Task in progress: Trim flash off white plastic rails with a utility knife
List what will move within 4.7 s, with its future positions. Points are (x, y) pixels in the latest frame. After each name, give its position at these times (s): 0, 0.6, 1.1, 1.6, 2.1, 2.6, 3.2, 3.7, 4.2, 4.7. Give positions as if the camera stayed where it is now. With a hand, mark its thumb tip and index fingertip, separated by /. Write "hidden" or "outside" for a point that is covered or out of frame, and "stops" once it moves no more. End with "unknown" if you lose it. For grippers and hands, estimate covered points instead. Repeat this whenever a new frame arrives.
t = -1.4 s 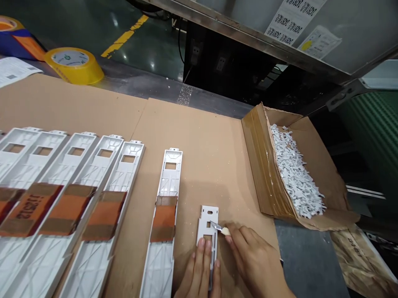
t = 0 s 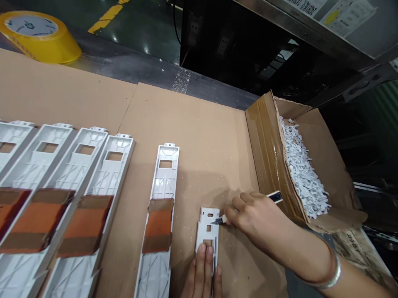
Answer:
cream utility knife: (248, 209) (217, 182) (271, 225) (269, 281) (247, 256) (247, 256) (247, 257) outside outside (254, 275)
white plastic rail with many square holes: (206, 273) (205, 275) (205, 277) (206, 293) (205, 295) (206, 293) (206, 295) outside (223, 285) (201, 273)
right hand: (233, 212)/(234, 217) (218, 209)/(226, 219) (255, 226)/(247, 219) (264, 277)/(252, 260) (232, 243)/(227, 239) (232, 242)/(228, 238) (232, 242)/(229, 241) outside/(323, 286) outside (240, 267)/(233, 249)

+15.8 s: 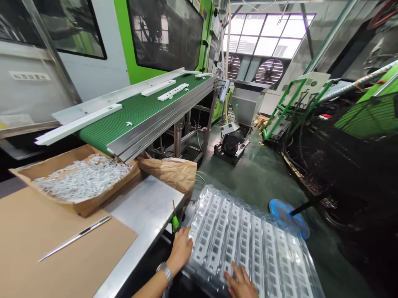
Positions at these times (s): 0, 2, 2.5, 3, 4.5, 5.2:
cream utility knife: (76, 238) (76, 238) (76, 238) (76, 238) outside hidden
long white plastic rail with one window: (81, 124) outside outside outside outside outside

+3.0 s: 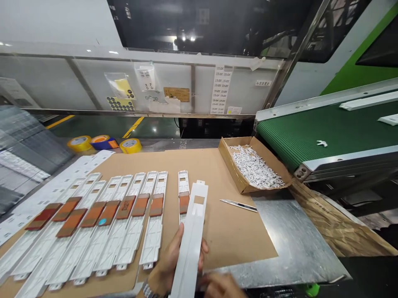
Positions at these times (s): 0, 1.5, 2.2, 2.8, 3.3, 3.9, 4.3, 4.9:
cream utility knife: (239, 205) outside outside outside (236, 293) (232, 280) (233, 279) (252, 268)
long white plastic rail with one window: (190, 247) (157, 243) (159, 243) (164, 238) (152, 223) (146, 226) (147, 227) (160, 247)
left hand: (186, 223)/(207, 232) (142, 208)/(152, 199) (141, 208)/(154, 197) (149, 206)/(159, 198) (145, 214)/(151, 219) (150, 220)/(152, 223) (151, 218)/(153, 223) (166, 218)/(170, 216)
right hand: (205, 272)/(205, 266) outside outside outside outside/(236, 275) (234, 288)/(232, 264) (234, 289)/(233, 264) (247, 270)/(244, 248)

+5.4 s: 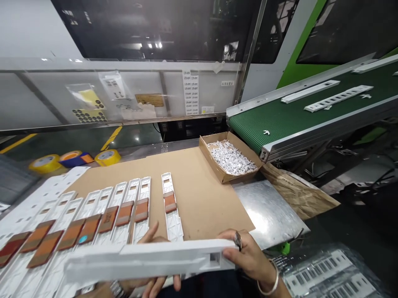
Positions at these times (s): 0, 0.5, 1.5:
cream utility knife: (239, 243) (216, 261) (205, 270)
long white plastic rail with one window: (152, 259) (169, 213) (167, 212)
left hand: (164, 222)/(173, 258) (177, 210)/(177, 215) (174, 210)/(172, 211)
right hand: (225, 251)/(216, 242) (218, 259)/(206, 238) (201, 266)/(209, 288)

